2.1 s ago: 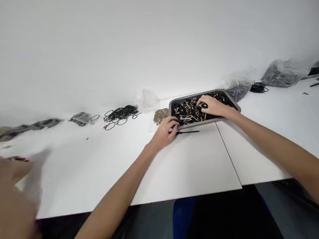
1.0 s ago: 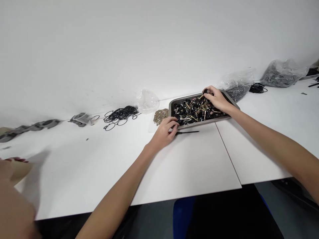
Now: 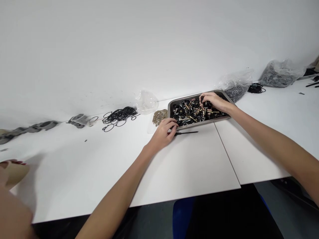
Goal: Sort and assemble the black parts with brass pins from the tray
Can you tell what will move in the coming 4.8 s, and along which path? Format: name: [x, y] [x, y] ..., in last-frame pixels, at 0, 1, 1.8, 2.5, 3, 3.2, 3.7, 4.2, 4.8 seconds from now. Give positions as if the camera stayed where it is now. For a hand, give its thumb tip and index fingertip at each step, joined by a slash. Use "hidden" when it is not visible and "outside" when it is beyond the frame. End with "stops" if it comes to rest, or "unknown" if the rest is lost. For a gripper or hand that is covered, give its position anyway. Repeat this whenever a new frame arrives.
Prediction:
right hand: [202, 101]/[201, 102] [208, 92]/[211, 95] unknown

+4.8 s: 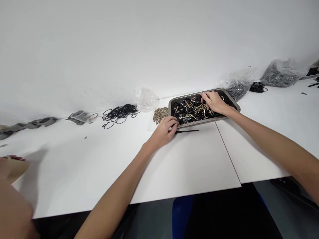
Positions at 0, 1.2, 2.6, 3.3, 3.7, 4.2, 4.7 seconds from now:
left hand: [177, 124]/[180, 127] [177, 124]/[180, 127] [179, 121]/[172, 116] [172, 118]/[167, 112] [172, 117]/[167, 112] [171, 117]/[167, 111] [170, 113]/[167, 107]
right hand: [199, 93]/[202, 103] [198, 97]/[202, 105] [177, 126]/[167, 116] [184, 120]/[183, 125] [184, 119]/[182, 121] [203, 109]/[199, 111] [206, 110]/[201, 112]

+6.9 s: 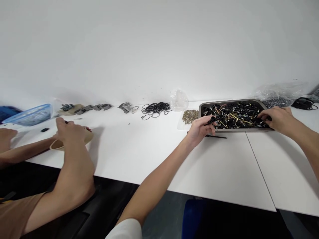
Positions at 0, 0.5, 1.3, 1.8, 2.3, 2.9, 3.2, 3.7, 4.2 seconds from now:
black round plastic part: [212, 119] [215, 121] [221, 129] [222, 130] [218, 124] [221, 130] stops
brass pin: hidden [240, 114] [227, 127] [219, 136] [216, 132] [218, 138] [219, 139] [220, 133] hidden
left hand: [212, 117]/[215, 118] [215, 120]/[216, 118] [223, 127]/[223, 126] [224, 128]/[224, 126] [219, 120]/[218, 123] [228, 127]/[214, 132] [228, 128]/[214, 131] [229, 131]/[219, 127] [228, 133]/[221, 125]
right hand: [267, 119]/[259, 119] [246, 112]/[248, 109] [227, 128]/[226, 129] [226, 131]/[220, 129] [224, 133]/[225, 122] [217, 145]/[220, 126] [215, 145]/[217, 127] [217, 138]/[217, 124] [219, 137]/[218, 123]

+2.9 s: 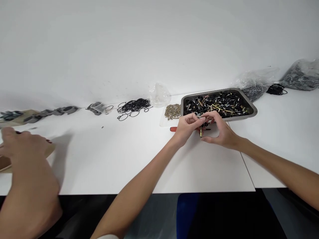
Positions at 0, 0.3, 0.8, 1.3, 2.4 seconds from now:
left hand: [208, 118]/[197, 125] [209, 119]/[197, 124] [210, 123]/[201, 119] [210, 124]/[203, 117] [203, 108]/[196, 108]
right hand: [200, 138]/[201, 118] [198, 138]/[199, 120] [201, 131]/[199, 116] [202, 130]/[199, 116] [226, 111]/[223, 106]

